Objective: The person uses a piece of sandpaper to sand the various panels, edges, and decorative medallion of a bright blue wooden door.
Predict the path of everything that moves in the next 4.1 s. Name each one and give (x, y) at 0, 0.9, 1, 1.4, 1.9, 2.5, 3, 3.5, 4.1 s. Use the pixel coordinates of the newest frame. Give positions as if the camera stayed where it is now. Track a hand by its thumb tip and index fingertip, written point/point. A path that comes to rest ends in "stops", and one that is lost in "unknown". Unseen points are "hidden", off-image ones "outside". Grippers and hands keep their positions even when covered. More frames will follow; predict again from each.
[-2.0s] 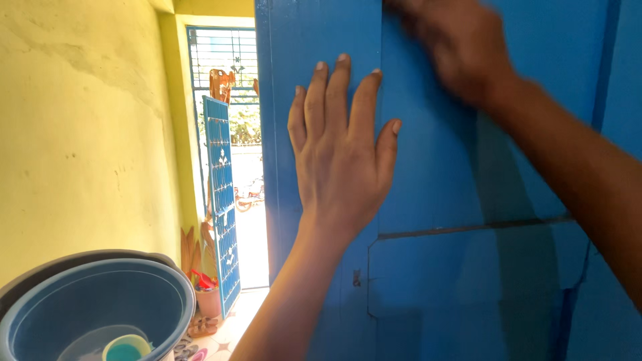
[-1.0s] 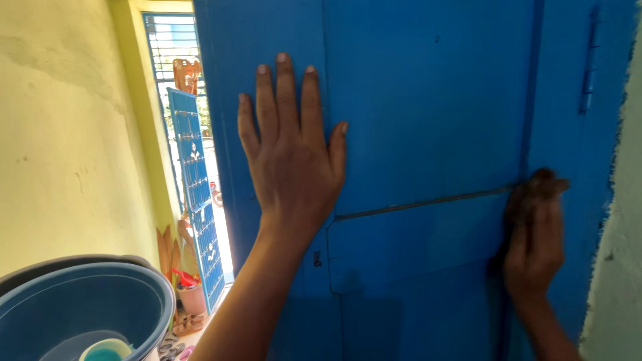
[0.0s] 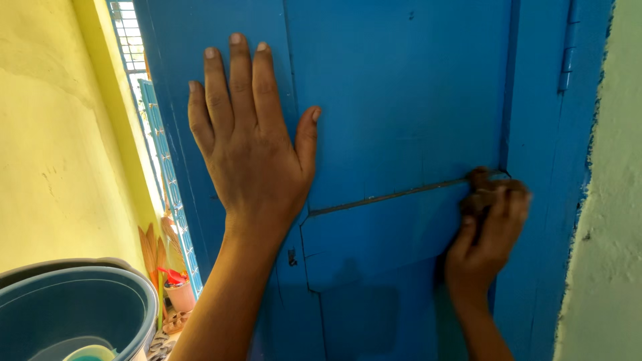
crumpled brown sandpaper: (485, 195) (519, 195) (503, 197) (299, 235) (508, 189) (255, 272) outside outside (269, 354)
blue panelled wooden door: (401, 236) (404, 229) (402, 229) (407, 228) (408, 230) (412, 237) (401, 245) (381, 247) (367, 251)
left hand: (313, 104)/(259, 51) (315, 106)/(264, 54) (315, 105)/(263, 53) (308, 101)/(254, 59) (308, 112)/(257, 60) (279, 158)/(251, 70) (276, 144)/(255, 86) (289, 162)/(263, 96) (310, 182)/(268, 109)
right hand: (476, 217)/(502, 186) (510, 215)/(532, 183) (499, 220)/(520, 187) (307, 259)/(298, 238) (509, 208)/(526, 176) (283, 295)/(264, 277) outside outside outside

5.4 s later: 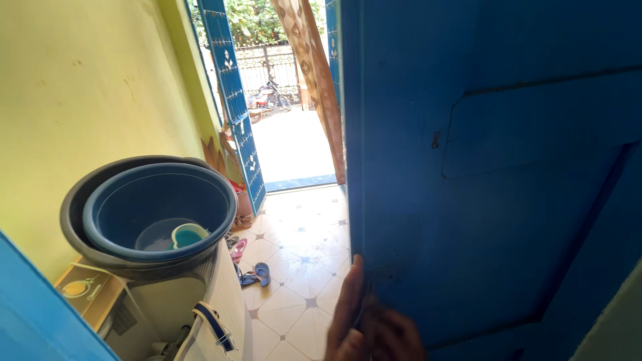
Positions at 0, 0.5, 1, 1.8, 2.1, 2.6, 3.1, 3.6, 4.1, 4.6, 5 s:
crumpled brown sandpaper: (369, 309) (376, 305) (389, 305) (480, 308) (414, 287) (465, 270) (455, 195) (573, 176) (488, 184) (428, 307) (512, 280)
blue panelled wooden door: (552, 122) (572, 126) (607, 124) (568, 125) (574, 125) (567, 124) (554, 122) (540, 122) (542, 120) (548, 120) (548, 120)
left hand: (352, 329)/(352, 272) (333, 328)/(358, 286) (353, 336)/(367, 292) (431, 353)/(398, 307) (379, 338)/(386, 297) (411, 303)/(399, 270) (426, 259)/(413, 229) (420, 252)/(405, 223) (422, 251)/(409, 225) stops
right hand: (372, 343)/(373, 318) (378, 330)/(379, 306) (401, 325)/(383, 307) (496, 319)/(491, 300) (422, 315)/(413, 295) (475, 297)/(470, 272) (455, 209)/(448, 191) (579, 182)/(570, 167) (490, 201)/(490, 182) (429, 307)/(422, 298) (510, 285)/(511, 281)

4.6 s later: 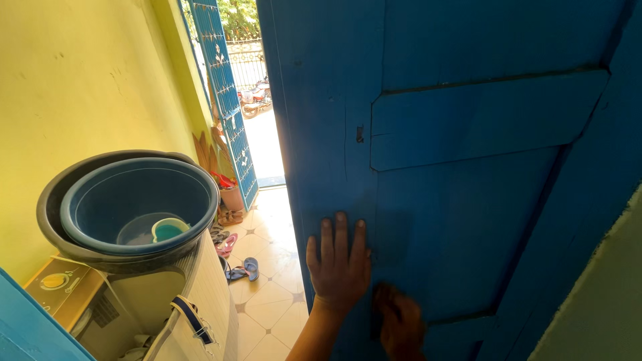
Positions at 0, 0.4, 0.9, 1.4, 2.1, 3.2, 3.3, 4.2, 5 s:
crumpled brown sandpaper: (383, 301) (462, 275) (430, 285) (421, 272) (383, 328) (569, 172) (557, 168) (498, 169) (406, 174)
blue panelled wooden door: (487, 120) (487, 120) (487, 120) (487, 120) (480, 120) (471, 120) (472, 122) (465, 121) (445, 161)
right hand: (384, 300)/(379, 292) (460, 280)/(462, 277) (432, 291)/(420, 289) (429, 276)/(421, 267) (383, 334)/(375, 328) (577, 163)/(582, 155) (569, 162)/(577, 152) (510, 168)/(504, 161) (407, 188)/(408, 175)

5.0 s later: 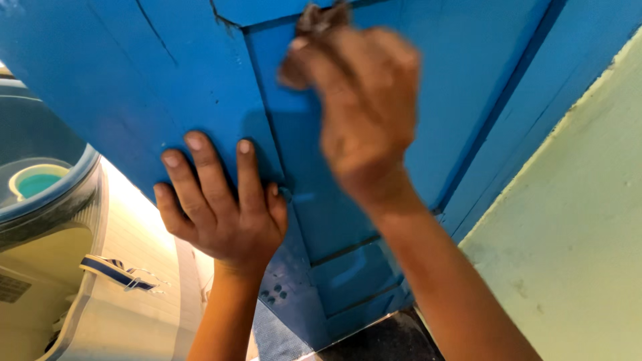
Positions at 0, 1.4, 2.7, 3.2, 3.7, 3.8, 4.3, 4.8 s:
crumpled brown sandpaper: (313, 42) (503, 36) (308, 49) (289, 50) (336, 44) (359, 36) outside outside
blue panelled wooden door: (386, 10) (355, 23) outside outside outside outside outside outside
left hand: (267, 185)/(239, 136) (327, 137)/(268, 81) (330, 98)/(298, 56) (317, 143)/(299, 129) (397, 110)/(334, 101) (411, 102)/(356, 90) (512, 81)/(524, 19) outside
right hand: (319, 73)/(315, 45) (544, 6)/outside (344, 95)/(325, 57) (273, 102)/(257, 70) (349, 78)/(342, 40) (370, 61)/(364, 34) (549, 7)/outside outside

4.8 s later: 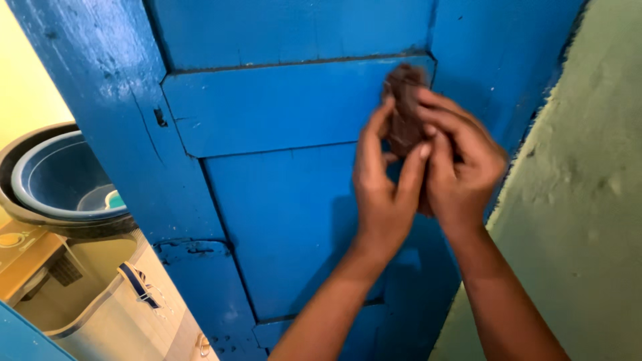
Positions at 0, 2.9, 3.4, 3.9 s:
crumpled brown sandpaper: (405, 112) (349, 66) (397, 71) (370, 84)
left hand: (420, 147)/(396, 104) (345, 49)/(353, 28) (398, 52)/(416, 33) (372, 61)/(386, 37)

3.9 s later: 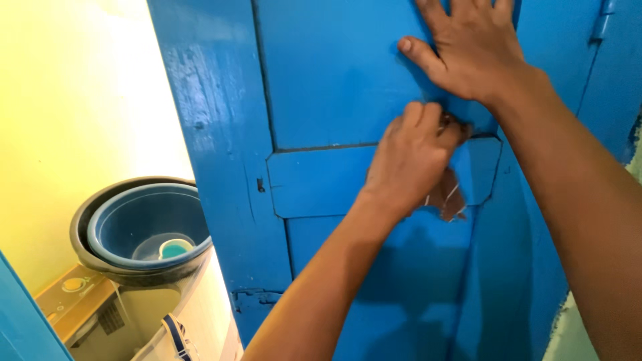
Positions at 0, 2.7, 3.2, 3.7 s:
crumpled brown sandpaper: (448, 165) (288, 177) (389, 179) (354, 187)
left hand: (451, 146)/(464, 127) (283, 152)/(282, 137) (450, 152)/(451, 140) (416, 156)/(419, 136)
right hand: (404, 43)/outside (401, 52)/(430, 38) (404, 45)/outside (404, 48)/(422, 4)

